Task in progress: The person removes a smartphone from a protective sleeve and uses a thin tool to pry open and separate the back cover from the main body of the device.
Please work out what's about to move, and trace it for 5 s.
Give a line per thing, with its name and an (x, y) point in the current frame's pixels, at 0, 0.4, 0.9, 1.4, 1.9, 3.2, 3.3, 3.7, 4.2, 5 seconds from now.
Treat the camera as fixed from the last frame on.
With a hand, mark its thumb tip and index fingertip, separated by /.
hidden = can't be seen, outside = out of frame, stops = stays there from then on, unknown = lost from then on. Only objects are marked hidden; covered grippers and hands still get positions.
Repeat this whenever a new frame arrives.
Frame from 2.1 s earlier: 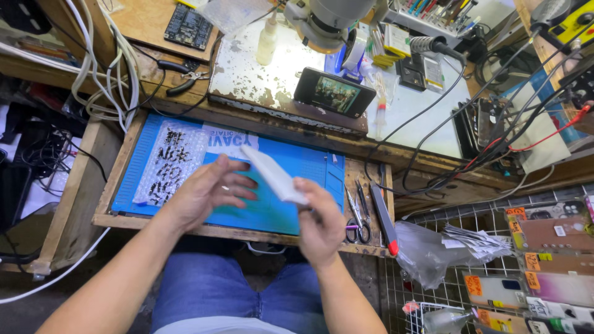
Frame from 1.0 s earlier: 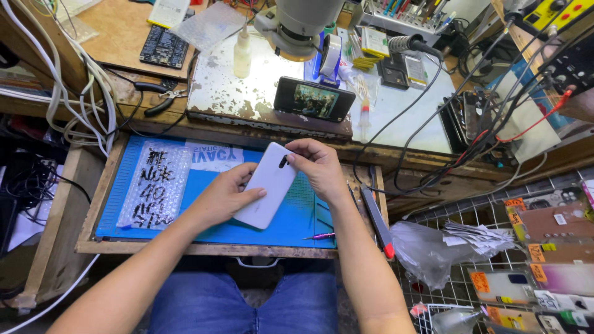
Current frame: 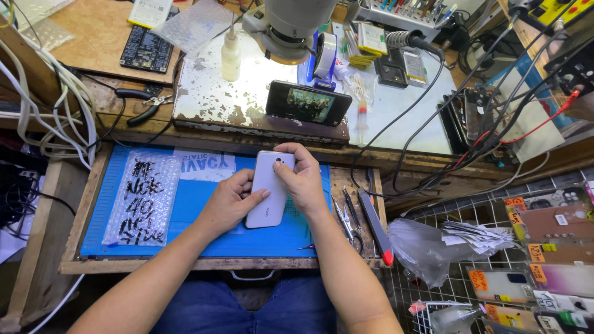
white smartphone: (269, 189) (273, 194) (270, 193) (246, 183) (249, 182) (250, 170) (250, 165) (252, 165) (257, 174) (257, 177)
left hand: (266, 194)/(265, 185) (269, 197)/(270, 189) (266, 194)/(269, 186) (239, 180)/(242, 170) (242, 182)/(243, 171) (227, 178)/(257, 168) (225, 169)/(254, 163) (231, 168)/(249, 151) (243, 178)/(250, 161) (243, 183)/(251, 168)
right hand: (274, 164)/(276, 150) (274, 162)/(280, 158) (294, 151)/(284, 156) (264, 188)/(260, 178) (267, 189)/(264, 179) (282, 170)/(281, 164) (282, 168)/(279, 158) (277, 172)/(274, 162) (281, 173)/(279, 171) (281, 173)/(278, 167)

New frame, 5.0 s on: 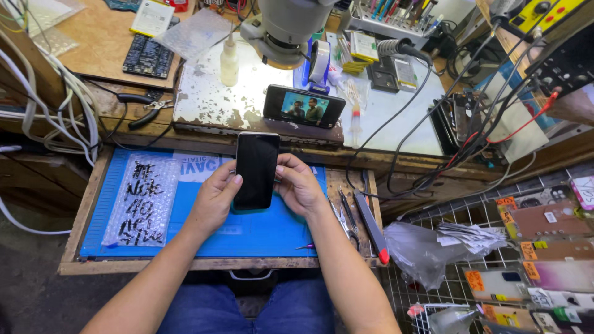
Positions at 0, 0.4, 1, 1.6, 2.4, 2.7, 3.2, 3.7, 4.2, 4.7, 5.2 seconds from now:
white smartphone: (255, 172) (261, 179) (259, 182) (258, 184) (257, 185) (260, 188) (263, 190) (255, 182) stops
left hand: (241, 177)/(249, 162) (249, 187)/(255, 174) (245, 186)/(249, 176) (244, 189)/(248, 179) (244, 192)/(248, 182) (246, 193)/(249, 186) (250, 196)/(252, 190) (241, 188)/(247, 176) (238, 186)/(241, 167) stops
right hand: (278, 167)/(276, 162) (279, 167)/(278, 158) (276, 169)/(275, 163) (276, 170)/(274, 165) (275, 172)/(274, 168) (275, 170)/(270, 164) (278, 168)/(276, 165) (276, 168)/(274, 158) (275, 173)/(281, 171) stops

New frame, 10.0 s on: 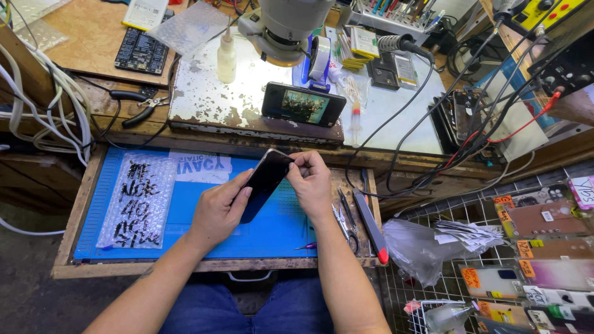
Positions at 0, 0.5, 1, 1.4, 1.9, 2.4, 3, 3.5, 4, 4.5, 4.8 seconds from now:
right hand: (289, 164)/(293, 165) (291, 164)/(295, 164) (291, 164)/(296, 164) (297, 162)/(303, 163) (295, 162)/(301, 163) (294, 163)/(300, 160) (281, 163)/(286, 150) (286, 160)/(288, 159) (290, 156)/(290, 160) (282, 160)/(286, 157) (283, 161)/(284, 160)

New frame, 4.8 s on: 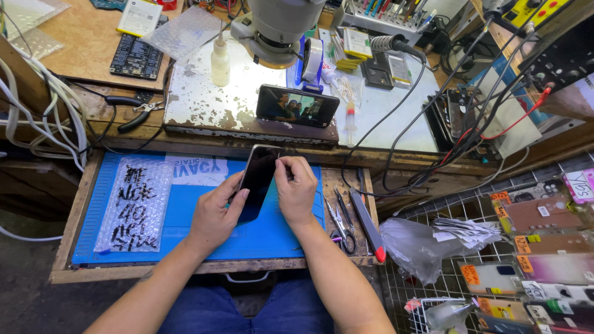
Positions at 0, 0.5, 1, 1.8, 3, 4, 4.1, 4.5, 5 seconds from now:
white smartphone: (257, 183) (255, 183) (256, 185) (257, 191) (254, 200) (248, 201) (247, 201) (241, 200) (241, 199)
left hand: (247, 191)/(247, 170) (243, 187)/(245, 170) (245, 190)/(247, 172) (243, 185)/(253, 175) (261, 210)/(260, 183) (251, 195)/(266, 182) (248, 193)/(266, 182) (241, 187)/(260, 187) (238, 190)/(258, 192)
right hand: (277, 162)/(279, 161) (283, 159)/(284, 163) (279, 159)/(280, 154) (292, 154)/(292, 156) (285, 166)/(283, 162) (272, 169)/(271, 164) (269, 170)/(269, 164) (264, 173)/(263, 169) (265, 175)/(260, 171)

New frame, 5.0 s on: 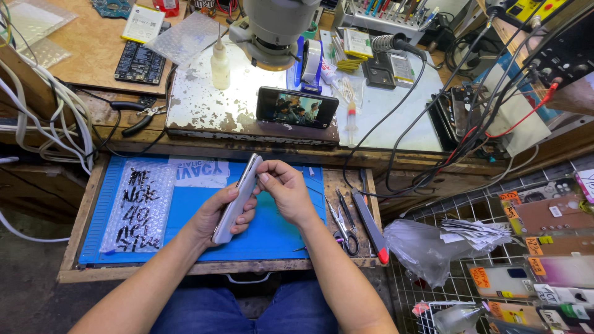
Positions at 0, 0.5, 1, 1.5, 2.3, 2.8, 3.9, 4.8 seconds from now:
white smartphone: (238, 199) (236, 200) (230, 191) (233, 189) (243, 188) (237, 179) (235, 176) (234, 175)
left hand: (233, 189)/(254, 191) (228, 190)/(255, 191) (220, 179)/(249, 182) (224, 183)/(248, 166) (240, 189)/(237, 158) (235, 181)/(228, 158) stops
right hand: (262, 175)/(257, 171) (261, 180)/(255, 176) (253, 188)/(248, 186) (295, 162)/(291, 156) (420, 284)/(421, 280) (291, 244)/(291, 227) (266, 202)/(265, 190) (267, 203)/(265, 190)

